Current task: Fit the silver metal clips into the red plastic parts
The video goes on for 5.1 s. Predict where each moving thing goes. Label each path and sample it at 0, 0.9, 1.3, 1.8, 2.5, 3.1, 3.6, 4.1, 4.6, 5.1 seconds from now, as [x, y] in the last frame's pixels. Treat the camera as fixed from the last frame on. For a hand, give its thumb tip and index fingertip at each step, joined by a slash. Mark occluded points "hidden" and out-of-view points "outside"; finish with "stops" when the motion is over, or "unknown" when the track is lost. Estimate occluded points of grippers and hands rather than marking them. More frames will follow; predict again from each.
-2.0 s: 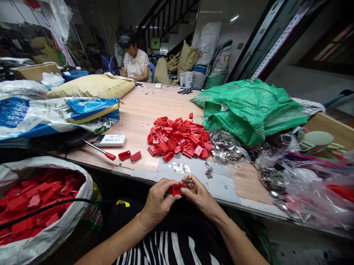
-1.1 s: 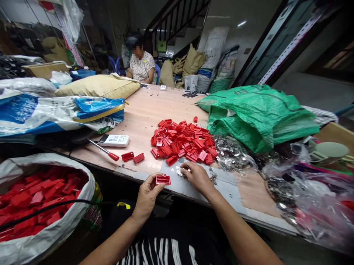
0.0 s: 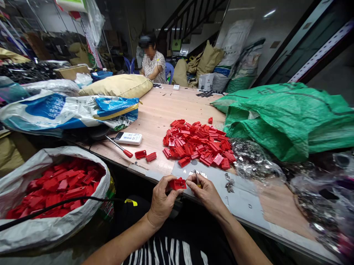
red plastic part: [179, 184] [182, 190] [178, 183] [180, 183] [180, 183] [179, 183] [176, 181] [179, 186] [167, 174] [156, 160]
thin metal pick tool: [197, 179] [196, 183] [194, 182] [189, 190] [188, 191] [189, 188] [190, 189] [189, 189] [189, 173] [201, 180]
left hand: [181, 189]/[177, 179] [185, 194]/[188, 184] [181, 186]/[180, 175] [182, 188]/[188, 176] [183, 189]/[188, 178] [182, 189]/[186, 178] [181, 184]/[178, 173] [176, 178]/[180, 181] [167, 169]/[164, 170] [165, 173]/[159, 159]
right hand: [186, 180]/[188, 183] [186, 186]/[193, 192] [192, 185]/[188, 183] [192, 192]/[186, 190] [192, 193]/[186, 192] [191, 190]/[187, 188] [192, 188]/[186, 177] [188, 192]/[180, 178] [187, 174]/[183, 170] [181, 175]/[177, 165]

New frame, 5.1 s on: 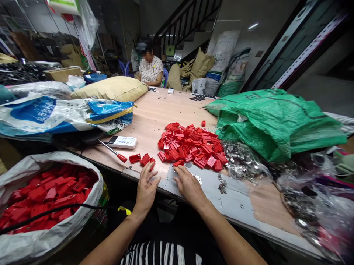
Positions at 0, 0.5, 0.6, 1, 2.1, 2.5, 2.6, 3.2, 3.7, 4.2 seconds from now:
red plastic part: [178, 163] [174, 189] [175, 191] [177, 191] [178, 192] [190, 183] [196, 184] [206, 188] [204, 190] [208, 197]
thin metal pick tool: [195, 182] [207, 189] [223, 185] [222, 185] [214, 184] [214, 181] [214, 182] [219, 183] stops
left hand: [160, 177]/[153, 162] [178, 194]/[175, 184] [178, 195]/[175, 185] [180, 196]/[176, 186] [182, 196]/[176, 187] [195, 183]/[197, 174] [204, 181]/[204, 177] [210, 179]/[203, 182] [209, 181]/[201, 185] [210, 187]/[203, 189]
right hand: [176, 178]/[171, 168] [205, 189]/[202, 186] [222, 188]/[219, 187] [226, 186]/[222, 186] [214, 186]/[212, 185] [208, 182]/[207, 185] [206, 183]/[207, 187] [211, 184]/[210, 189] stops

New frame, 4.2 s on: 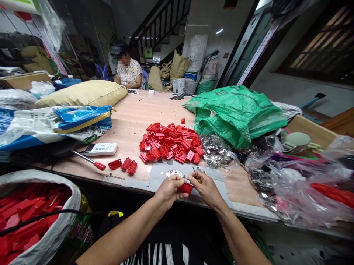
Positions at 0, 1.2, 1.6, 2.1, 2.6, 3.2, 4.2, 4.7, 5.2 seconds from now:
red plastic part: [185, 188] [181, 177] [169, 174] [164, 184] [164, 189] [164, 189] [163, 201] [155, 190] [146, 183]
thin metal pick tool: [196, 175] [200, 176] [196, 178] [188, 180] [176, 186] [185, 181] [176, 191] [173, 181] [164, 168]
silver metal clip: [185, 177] hidden hidden [177, 183] [170, 185] hidden hidden hidden hidden
left hand: [187, 179]/[182, 181] [181, 181]/[183, 186] [171, 175]/[175, 166] [168, 187]/[165, 179] [166, 190]/[168, 184] [167, 191]/[166, 184] [168, 207]/[165, 198] [158, 196]/[152, 186] [150, 186]/[147, 179]
right hand: [188, 176]/[190, 181] [198, 179]/[196, 177] [192, 177]/[190, 179] [180, 181]/[182, 183] [173, 185]/[173, 190] [176, 182]/[176, 184] [169, 200]/[171, 197] [165, 185]/[166, 183] [162, 171]/[164, 171]

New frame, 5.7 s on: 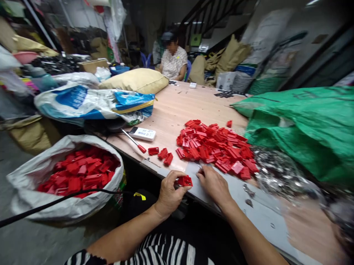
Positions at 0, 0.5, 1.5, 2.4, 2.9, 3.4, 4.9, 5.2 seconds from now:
red plastic part: [184, 181] [184, 177] [190, 181] [191, 187] [187, 181] [188, 182] [189, 183] [187, 180]
thin metal pick tool: [201, 169] [207, 174] [210, 183] [201, 195] [200, 189] [196, 191] hidden [202, 186]
left hand: [191, 186]/[187, 177] [190, 182]/[187, 167] [191, 185]/[191, 170] [194, 188]/[195, 174] [192, 189]/[191, 176] [189, 188]/[196, 178] [189, 188]/[196, 180] [193, 185]/[191, 174]
right hand: [199, 174]/[200, 175] [195, 177]/[196, 176] [202, 184]/[201, 185] [199, 195]/[195, 195] [203, 193]/[195, 186] [199, 192]/[193, 190] [197, 192]/[192, 191] [203, 190]/[197, 184]

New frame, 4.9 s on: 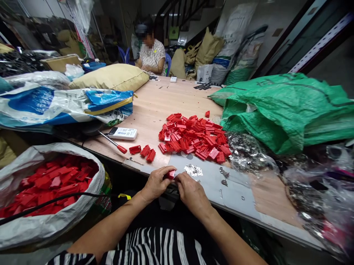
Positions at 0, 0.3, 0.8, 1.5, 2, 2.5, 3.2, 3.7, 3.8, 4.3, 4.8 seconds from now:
red plastic part: [171, 174] [167, 172] [170, 177] [155, 162] [155, 155] stops
red plastic part: hidden hidden hidden hidden hidden [173, 157] [176, 180] [175, 180] [175, 181] [180, 186] [179, 187]
thin metal pick tool: hidden [182, 175] [180, 178] hidden hidden hidden [199, 181] [208, 182] [208, 184] [194, 188] [198, 185]
silver metal clip: hidden hidden hidden hidden hidden hidden hidden [195, 179] [193, 182] [186, 185] hidden
left hand: [172, 179]/[177, 171] [173, 176]/[171, 166] [168, 172]/[169, 172] [159, 163]/[155, 158] [163, 168]/[158, 157] [163, 168]/[160, 157] [171, 176]/[175, 170] [176, 180]/[175, 170] [178, 182]/[178, 172] [183, 190]/[182, 178] [182, 192]/[182, 181]
right hand: [179, 182]/[175, 182] [183, 179]/[178, 174] [178, 181]/[171, 170] [181, 159]/[179, 154] [186, 150]/[182, 145] [177, 170]/[170, 160] [201, 182]/[199, 182] [199, 181]/[200, 183] [197, 183]/[198, 185] [191, 187]/[188, 188] [191, 185]/[187, 186]

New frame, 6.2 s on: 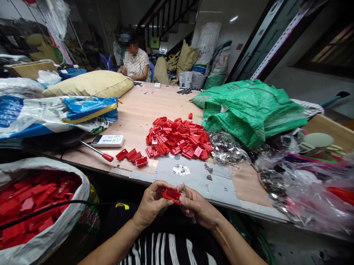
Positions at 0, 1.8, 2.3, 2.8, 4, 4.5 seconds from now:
red plastic part: [172, 195] hidden hidden [164, 180] stops
thin metal pick tool: [185, 191] hidden hidden [187, 175] [179, 178] [175, 184]

